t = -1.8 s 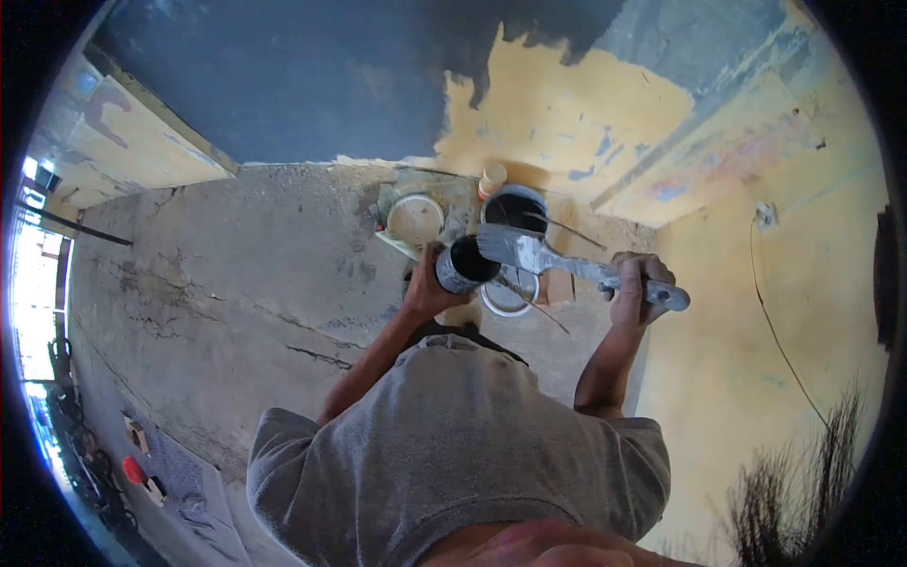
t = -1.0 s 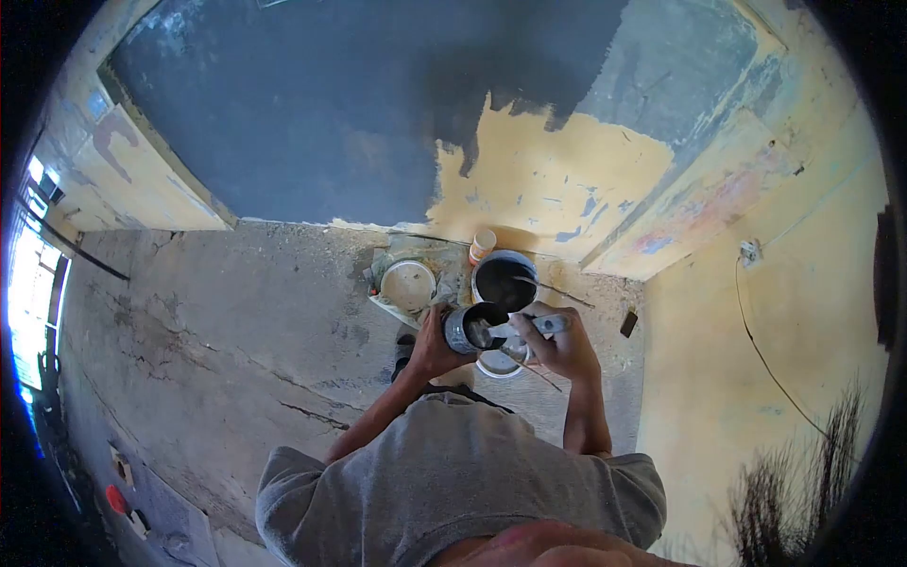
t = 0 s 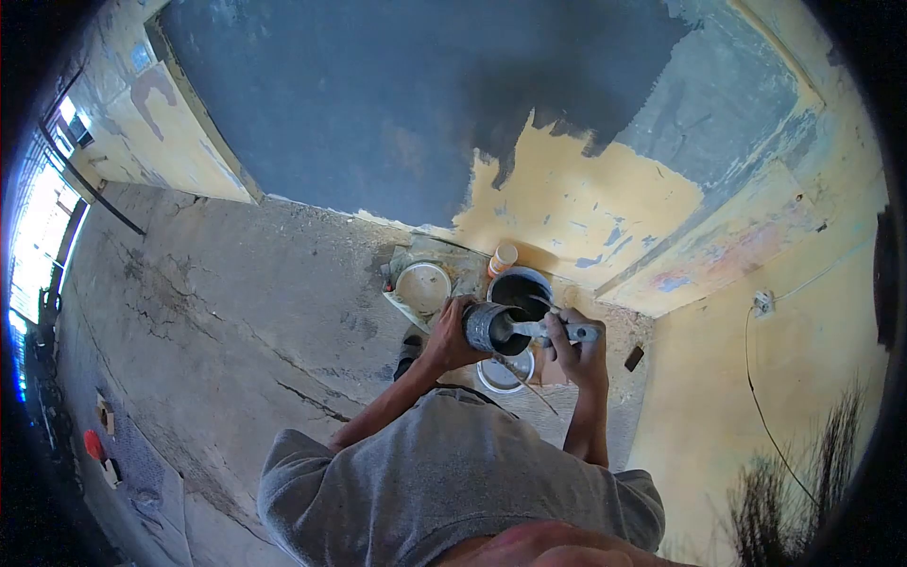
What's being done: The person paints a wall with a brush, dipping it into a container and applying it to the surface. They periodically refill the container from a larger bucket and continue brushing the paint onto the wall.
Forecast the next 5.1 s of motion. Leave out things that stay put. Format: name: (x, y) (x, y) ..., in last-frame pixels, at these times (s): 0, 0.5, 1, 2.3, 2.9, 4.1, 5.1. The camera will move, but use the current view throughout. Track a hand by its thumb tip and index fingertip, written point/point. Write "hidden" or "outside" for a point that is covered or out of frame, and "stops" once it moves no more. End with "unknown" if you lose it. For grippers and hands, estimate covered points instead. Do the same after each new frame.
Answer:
paint-smeared grey can: (495, 329) (499, 334) (493, 325) (583, 125) (608, 13) (504, 91) (487, 113)
long-handled paintbrush: (544, 330) (544, 341) (565, 350) (663, 138) (689, 6) (755, 116) (711, 185)
left hand: (494, 350)/(476, 298) (499, 358)/(481, 302) (493, 350)/(470, 298) (590, 151)/(568, 116) (618, 30)/(594, 14) (517, 105)/(492, 83) (502, 127)/(475, 108)
right hand: (547, 319)/(548, 332) (548, 331)/(551, 345) (592, 338)/(585, 353) (706, 149)/(709, 162) (724, 29)/(722, 34) (755, 110)/(756, 114) (713, 180)/(715, 188)

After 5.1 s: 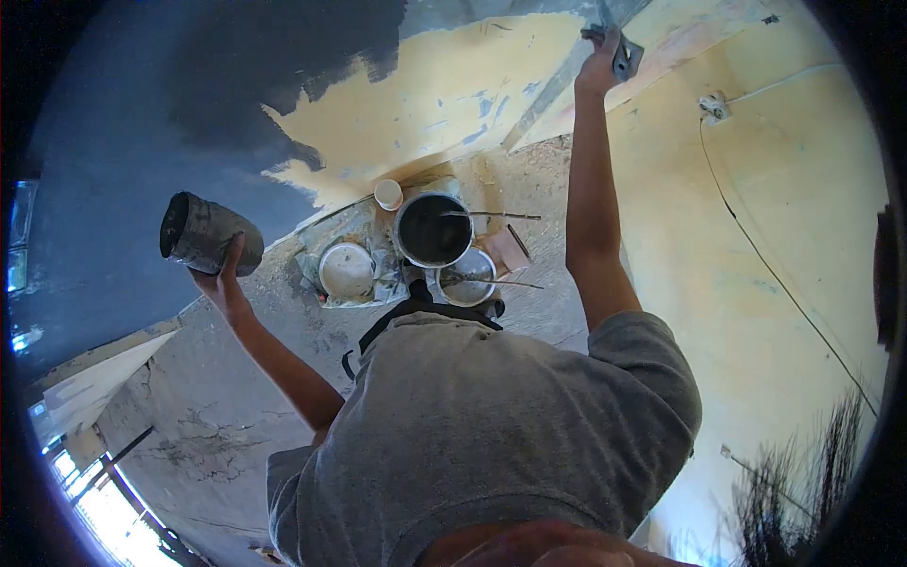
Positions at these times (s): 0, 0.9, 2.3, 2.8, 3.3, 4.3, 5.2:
paint-smeared grey can: (210, 237) (218, 242) (239, 178) (233, 182) (256, 180) (256, 191) (279, 199)
long-handled paintbrush: (612, 40) hidden outside outside (532, 30) (471, 114) (460, 108)
left hand: (237, 241)/(197, 237) (240, 246)/(204, 238) (265, 201)/(229, 167) (256, 204)/(225, 173) (279, 204)/(249, 169) (279, 215)/(251, 181) (303, 228)/(273, 189)

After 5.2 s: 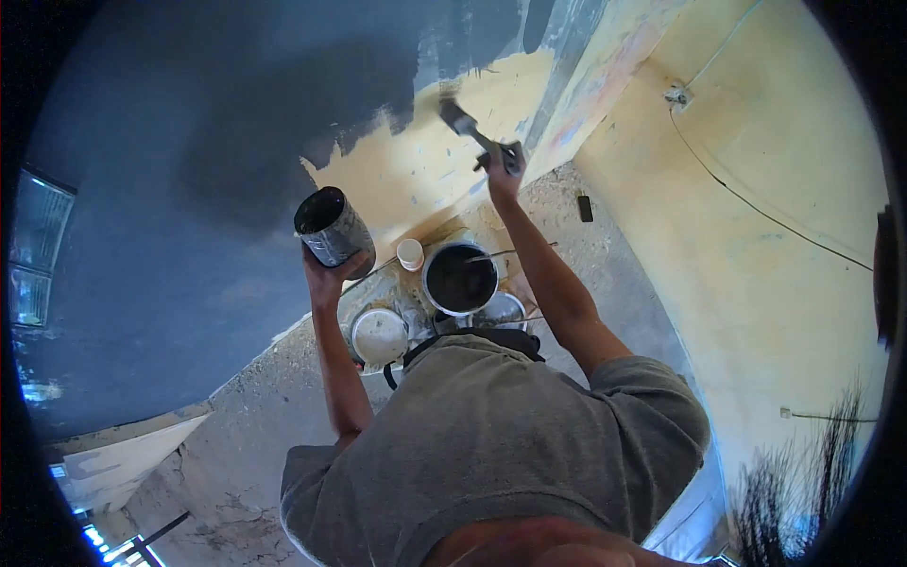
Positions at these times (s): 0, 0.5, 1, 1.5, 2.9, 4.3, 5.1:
paint-smeared grey can: (335, 231) (435, 229) (522, 215) (526, 207) (511, 190) (500, 195) (510, 232)
long-handled paintbrush: (479, 137) (581, 210) (603, 231) (593, 243) (559, 229) (628, 248) (554, 231)
left hand: (362, 254)/(326, 225) (447, 261)/(424, 220) (523, 248)/(512, 203) (529, 232)/(517, 189) (519, 213)/(502, 175) (506, 211)/(482, 163) (508, 246)/(498, 199)
right hand: (495, 143)/(497, 149) (625, 232)/(619, 238) (640, 276)/(634, 276) (629, 281)/(630, 281) (571, 280)/(575, 270) (698, 303)/(685, 289) (552, 228)/(548, 231)

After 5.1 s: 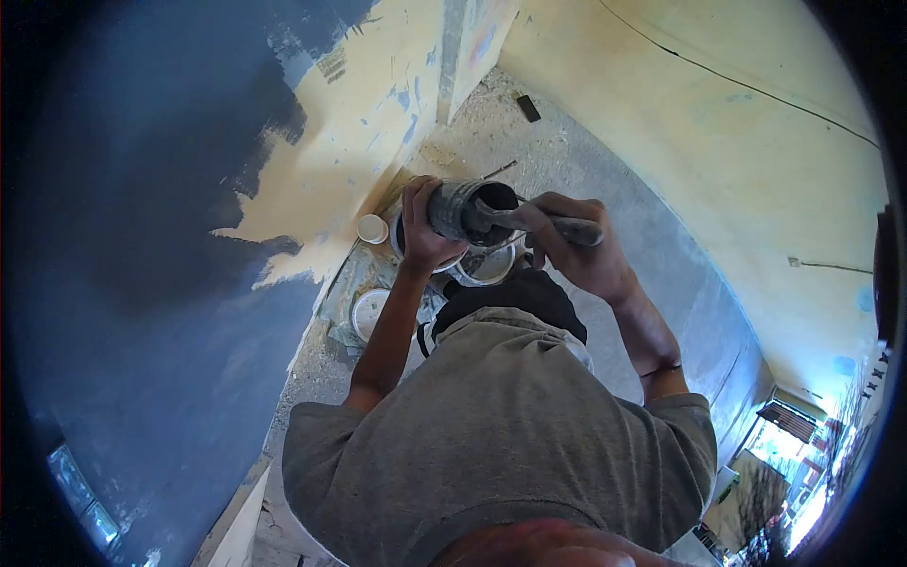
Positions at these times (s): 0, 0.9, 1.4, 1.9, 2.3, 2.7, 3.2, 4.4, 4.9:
paint-smeared grey can: (471, 211) (558, 129) (554, 120) (392, 192) (279, 303) (289, 277) (296, 322) (394, 217) (526, 289)
long-handled paintbrush: (530, 221) (676, 140) (682, 116) (515, 81) outside (390, 96) (360, 19) (554, 161) (578, 141)
left hand: (474, 225)/(442, 181) (575, 149)/(539, 119) (580, 136)/(535, 121) (439, 192)/(375, 205) (313, 294)/(273, 311) (321, 271)/(284, 288) (326, 310)/(291, 332) (427, 226)/(370, 223) (539, 280)/(503, 304)
right hand: (527, 221)/(522, 223) (708, 139)/(706, 150) (717, 109)/(716, 120) (564, 77)/(545, 77) outside (429, 86)/(415, 89) (440, 33)/(409, 26) (574, 138)/(567, 142) (588, 120)/(584, 129)

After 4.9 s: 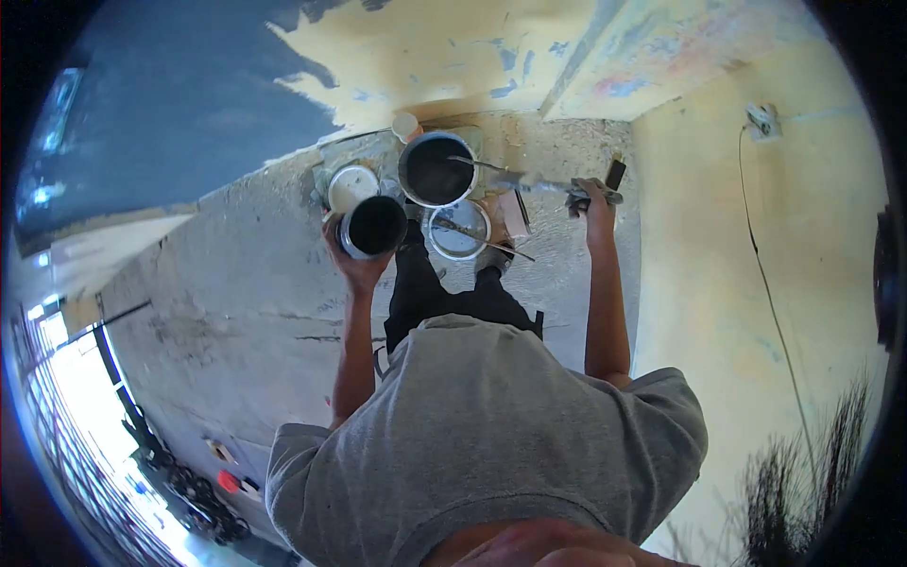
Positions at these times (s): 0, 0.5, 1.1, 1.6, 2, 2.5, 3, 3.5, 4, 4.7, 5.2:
paint-smeared grey can: (371, 228) (343, 299) (311, 266) (320, 271) (322, 274) (363, 218) (409, 191) (421, 179) (338, 183) (261, 209) (274, 187)
long-handled paintbrush: (556, 186) (484, 199) (423, 182) (427, 178) (425, 174) (441, 181) (464, 172) (471, 169) (367, 206) (274, 269) (270, 273)
left hand: (392, 237)/(340, 216) (364, 301)/(319, 300) (329, 266)/(298, 258) (339, 270)/(311, 258) (340, 274)/(312, 265) (370, 231)/(350, 216) (415, 205)/(395, 188) (423, 197)/(401, 175) (355, 195)/(312, 183) (276, 217)/(234, 207) (286, 197)/(247, 181)
right hand: (583, 179)/(573, 184) (496, 186)/(493, 196) (430, 181)/(434, 186) (424, 176)/(430, 178) (424, 174)/(430, 177) (474, 184)/(468, 191) (501, 167)/(493, 175) (498, 156)/(492, 166) (406, 209)/(407, 218) (296, 281)/(304, 296) (293, 301)/(300, 316)

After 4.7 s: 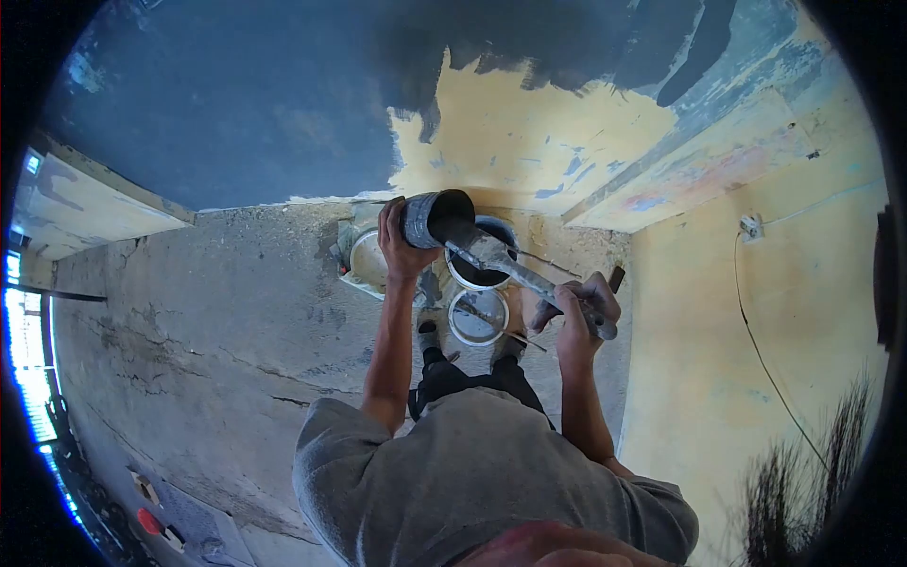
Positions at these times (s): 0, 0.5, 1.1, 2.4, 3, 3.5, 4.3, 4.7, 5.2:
paint-smeared grey can: (437, 218) (459, 202) (492, 198) (502, 228) (497, 218) (499, 219) (491, 208) (490, 222) (467, 236)
long-handled paintbrush: (522, 274) (536, 273) (594, 275) (546, 298) (548, 316) (563, 292) (590, 301) (536, 290) (530, 352)
left hand: (443, 235)/(404, 202) (463, 218)/(430, 181) (493, 216)/(467, 175) (500, 249)/(484, 202) (497, 241)/(478, 195) (504, 244)/(485, 198) (493, 231)/(475, 188) (492, 246)/(475, 201) (472, 255)/(450, 206)
right hand: (563, 288)/(571, 303) (584, 300)/(588, 316) (635, 323)/(638, 333) (551, 359)/(559, 345) (558, 377)/(562, 368) (590, 343)/(589, 345) (595, 366)/(601, 364) (542, 367)/(547, 352) (544, 425)/(559, 412)

